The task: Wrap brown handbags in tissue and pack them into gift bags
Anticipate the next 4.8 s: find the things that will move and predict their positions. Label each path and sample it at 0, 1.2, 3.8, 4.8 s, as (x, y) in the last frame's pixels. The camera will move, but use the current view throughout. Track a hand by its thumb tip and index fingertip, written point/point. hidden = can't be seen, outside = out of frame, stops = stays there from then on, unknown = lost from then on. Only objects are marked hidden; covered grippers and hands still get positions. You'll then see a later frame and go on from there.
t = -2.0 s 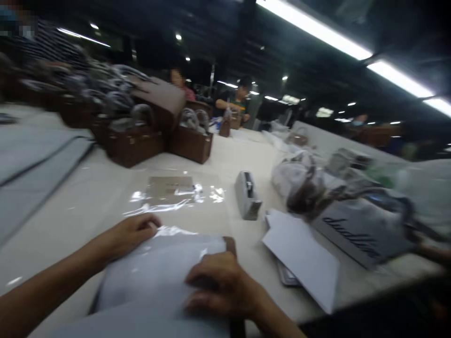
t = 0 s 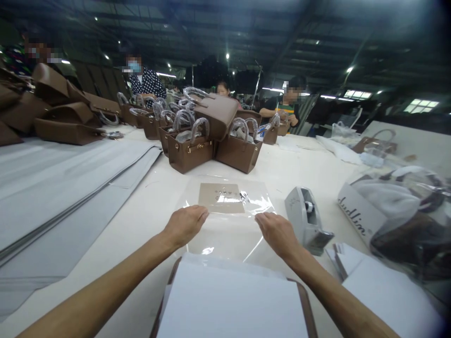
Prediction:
brown handbag wrapped in white tissue and card: (233, 300) (233, 300) (226, 311) (236, 312)
clear plastic bag with printed label: (225, 211) (234, 217) (221, 217) (227, 226)
left hand: (207, 213)/(207, 220) (192, 227)/(198, 228) unknown
right hand: (257, 221)/(256, 225) (307, 259)/(308, 256) (299, 308)/(305, 297) (288, 281)/(284, 281)

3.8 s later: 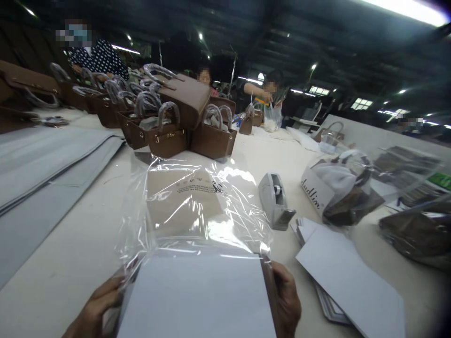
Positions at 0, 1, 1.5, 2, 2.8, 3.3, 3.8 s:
brown handbag wrapped in white tissue and card: (197, 299) (208, 297) (212, 307) (207, 310) (196, 304) (196, 304) (185, 306)
clear plastic bag with printed label: (194, 208) (199, 217) (205, 220) (202, 222) (197, 219) (192, 219) (186, 218)
right hand: (265, 279)/(270, 268) (258, 258)/(255, 258) (263, 280)/(261, 260) (270, 275)/(274, 262) (265, 252)/(263, 246) (243, 265)/(247, 230) (228, 251)/(223, 241)

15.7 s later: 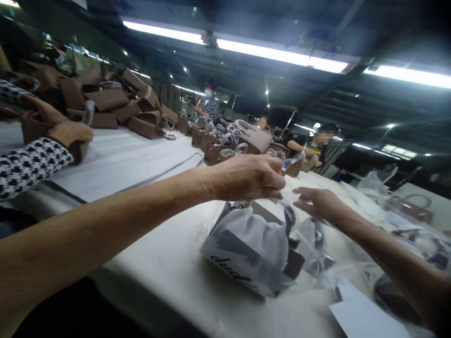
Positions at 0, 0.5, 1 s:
brown handbag wrapped in white tissue and card: (250, 246) (268, 251) (267, 237)
clear plastic bag with printed label: (254, 235) (273, 239) (271, 226)
left hand: (282, 198)/(266, 195) (268, 176)/(254, 179) (265, 172)/(253, 176)
right hand: (297, 201)/(296, 196) (309, 196)/(314, 205) (308, 213)/(313, 224)

